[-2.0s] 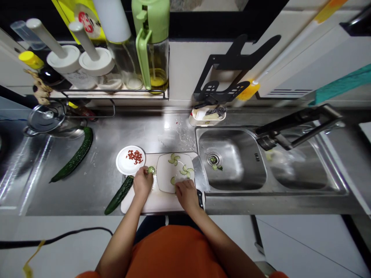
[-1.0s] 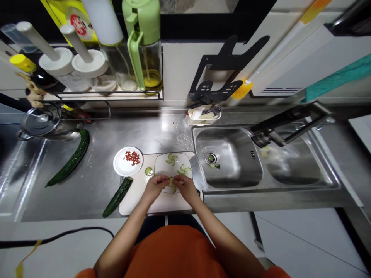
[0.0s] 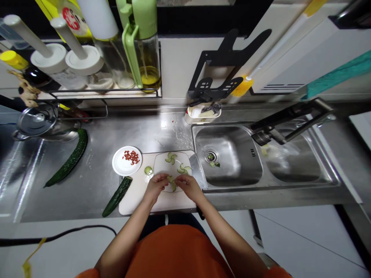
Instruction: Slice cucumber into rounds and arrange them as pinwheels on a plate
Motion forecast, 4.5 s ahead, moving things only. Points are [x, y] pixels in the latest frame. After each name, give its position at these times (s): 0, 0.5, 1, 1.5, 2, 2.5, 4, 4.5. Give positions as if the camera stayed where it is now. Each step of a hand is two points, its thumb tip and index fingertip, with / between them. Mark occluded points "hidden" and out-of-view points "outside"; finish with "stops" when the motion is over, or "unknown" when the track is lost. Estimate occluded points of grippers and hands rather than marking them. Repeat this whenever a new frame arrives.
left hand: [170, 179]/[169, 176] [167, 185]/[168, 183] [168, 185]/[170, 184] [169, 186]/[171, 184] [168, 185]/[170, 186] [166, 184]/[168, 182] [147, 173]/[147, 171] [149, 174]/[149, 173]

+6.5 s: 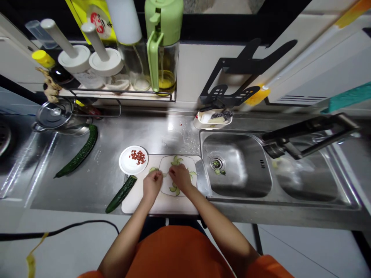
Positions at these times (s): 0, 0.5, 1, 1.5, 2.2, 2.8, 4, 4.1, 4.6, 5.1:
thin cucumber slice: [152, 170] [152, 170] [152, 170] [152, 170] [154, 171] [154, 172] [166, 174] stops
left hand: [160, 175]/[162, 174] [159, 175]/[160, 172] [159, 175]/[160, 174] [157, 174]/[158, 173] [152, 174]/[152, 173] [155, 174]/[155, 173] [165, 174]/[163, 171] [165, 174]/[164, 169] [164, 172]/[163, 171] [162, 170]/[164, 169]

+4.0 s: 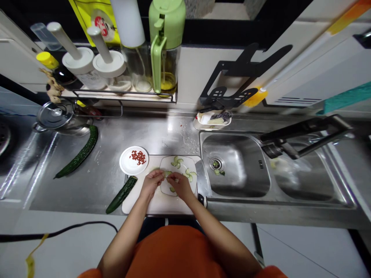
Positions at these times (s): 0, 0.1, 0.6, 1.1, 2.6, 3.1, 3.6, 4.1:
left hand: [165, 174]/[164, 171] [166, 174]/[164, 170] [164, 172]/[164, 171] [163, 170]/[164, 169] [144, 167]/[144, 164] [142, 165]/[142, 163] [147, 169]/[148, 168] [165, 174]/[165, 175]

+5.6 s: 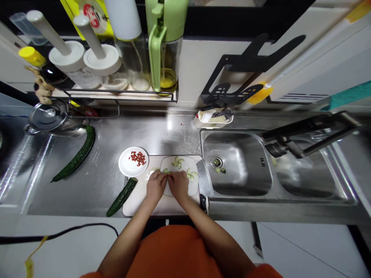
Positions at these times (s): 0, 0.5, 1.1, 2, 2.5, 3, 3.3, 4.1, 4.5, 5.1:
left hand: [165, 177]/[168, 175] [165, 177]/[168, 175] [140, 171]/[139, 167] [141, 166]/[143, 165] [158, 166]/[159, 166] [176, 164]/[178, 164] [177, 163]/[179, 163] [174, 164]/[176, 162] [149, 166]/[149, 163] [136, 166]/[137, 165]
right hand: [170, 176]/[169, 178] [170, 177]/[169, 178] [172, 178]/[170, 179] [172, 180]/[170, 180] [178, 176]/[175, 177] [185, 168]/[182, 167] [183, 166]/[181, 164] [184, 166]/[181, 164] [181, 171]/[177, 168] [175, 173]/[172, 172]

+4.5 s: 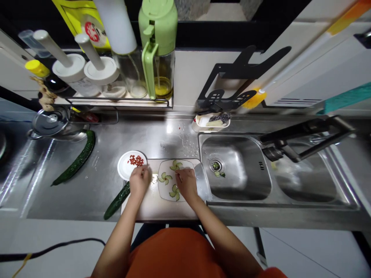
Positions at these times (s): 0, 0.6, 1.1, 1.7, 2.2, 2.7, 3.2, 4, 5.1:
left hand: [147, 170]/[147, 167] [134, 170]/[135, 169] [134, 170]/[136, 170] [180, 177]/[181, 178] [190, 178]/[190, 180] [189, 178]/[188, 181] [189, 178]/[189, 179] [151, 170]/[152, 169] [140, 169]/[141, 171]
right hand: [178, 174]/[175, 172] [173, 177]/[170, 176] [174, 178]/[171, 177] [195, 187]/[191, 185] [196, 188]/[191, 183] [195, 186]/[190, 180] [194, 186]/[189, 181] [188, 187]/[183, 186] [180, 187]/[176, 187]

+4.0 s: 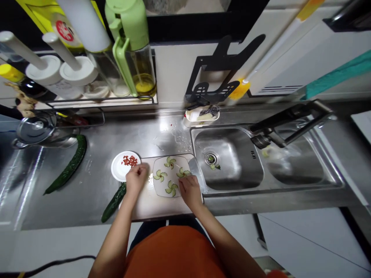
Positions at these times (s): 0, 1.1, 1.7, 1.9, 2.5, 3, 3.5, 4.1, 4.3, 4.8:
left hand: [144, 169]/[145, 168] [134, 169]/[136, 171] [158, 182]/[160, 181] [167, 189]/[168, 189] [170, 193]/[171, 192] [169, 192]/[171, 189] [168, 189]/[169, 188] [141, 175]/[143, 174] [133, 173]/[134, 168] [136, 179]/[139, 175]
right hand: [182, 181]/[178, 181] [174, 183]/[171, 183] [175, 183]/[171, 184] [177, 184]/[174, 185] [177, 191]/[174, 192] [173, 188]/[171, 190] [172, 188]/[169, 189] [170, 187]/[168, 188] [171, 188]/[169, 188] [175, 187]/[172, 188]

